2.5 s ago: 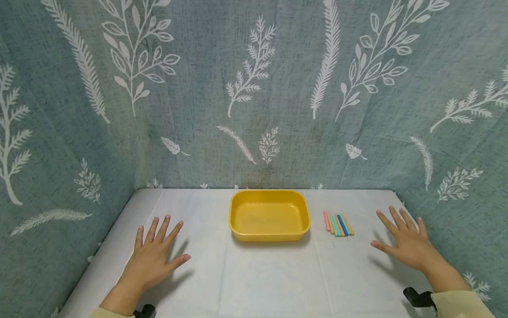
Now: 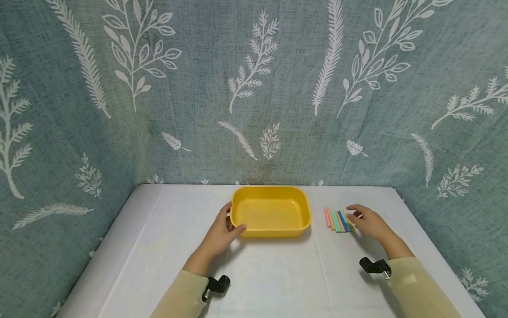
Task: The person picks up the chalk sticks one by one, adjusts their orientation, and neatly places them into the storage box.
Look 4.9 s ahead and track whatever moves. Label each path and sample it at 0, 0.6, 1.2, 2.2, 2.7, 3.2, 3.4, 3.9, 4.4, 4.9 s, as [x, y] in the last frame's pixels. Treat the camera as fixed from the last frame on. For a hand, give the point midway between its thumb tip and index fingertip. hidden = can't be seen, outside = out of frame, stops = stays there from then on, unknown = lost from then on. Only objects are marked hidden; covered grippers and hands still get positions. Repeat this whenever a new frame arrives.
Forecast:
yellow chalk stick: [348, 221] [348, 221] [349, 220] [352, 220] [347, 214] [337, 204] [330, 201] [309, 198] [283, 203] [268, 204]
right hand: [338, 211] [338, 213] [338, 214] [341, 211] [335, 205] [326, 195] [320, 192] [301, 190] [275, 195] [260, 197]

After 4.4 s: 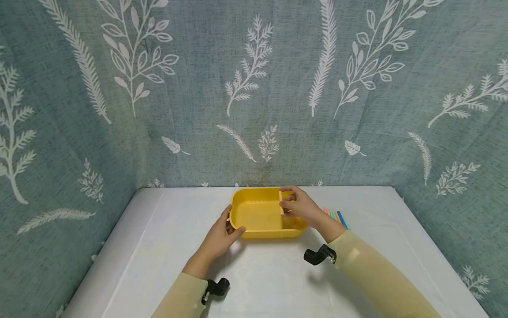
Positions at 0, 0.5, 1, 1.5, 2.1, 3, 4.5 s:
yellow chalk stick: [281, 203] [266, 205] [258, 210] [254, 213] [252, 216] stops
right hand: [273, 196] [258, 198] [251, 204] [246, 208] [244, 210] [245, 211] [264, 196]

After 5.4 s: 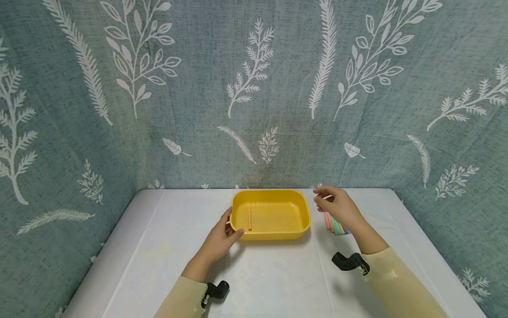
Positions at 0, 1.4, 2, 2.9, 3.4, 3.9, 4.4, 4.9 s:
light blue chalk stick: [348, 231] [348, 231] [348, 231] [345, 223] [347, 224] [346, 222] [343, 214] [331, 206]
right hand: [306, 195] [336, 212] [336, 215] [335, 217] [337, 217] [336, 214] [333, 205] [321, 197]

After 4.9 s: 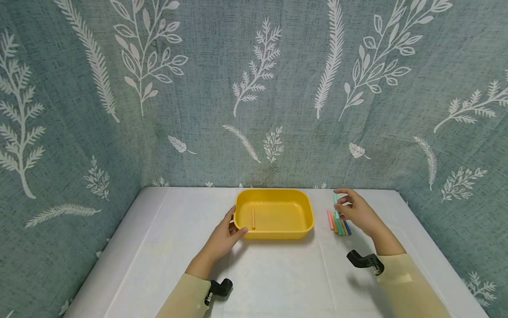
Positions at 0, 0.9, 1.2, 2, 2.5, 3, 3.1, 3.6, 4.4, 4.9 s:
light blue chalk stick: [337, 206] [307, 198] [297, 198] [275, 207] [265, 212] [260, 215] [260, 215] [259, 217] stops
right hand: [326, 197] [298, 190] [287, 191] [266, 199] [257, 205] [252, 210] stops

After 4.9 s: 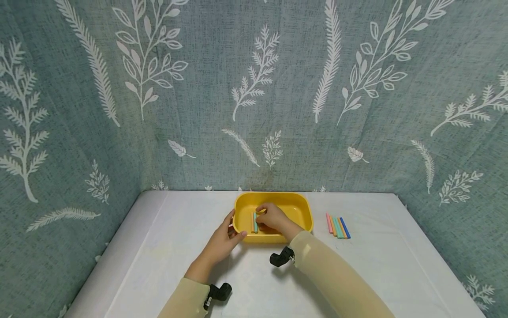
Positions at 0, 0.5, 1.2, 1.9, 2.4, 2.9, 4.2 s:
right hand: [249, 215] [254, 210] [264, 202] [287, 200] [306, 199] [324, 204] [337, 219]

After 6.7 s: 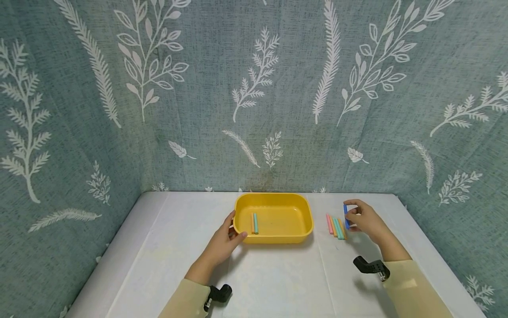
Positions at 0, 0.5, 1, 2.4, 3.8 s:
dark blue chalk stick: [346, 216] [333, 205] [314, 198] [273, 208] [261, 221]
right hand: [337, 208] [323, 196] [305, 189] [265, 200] [252, 215]

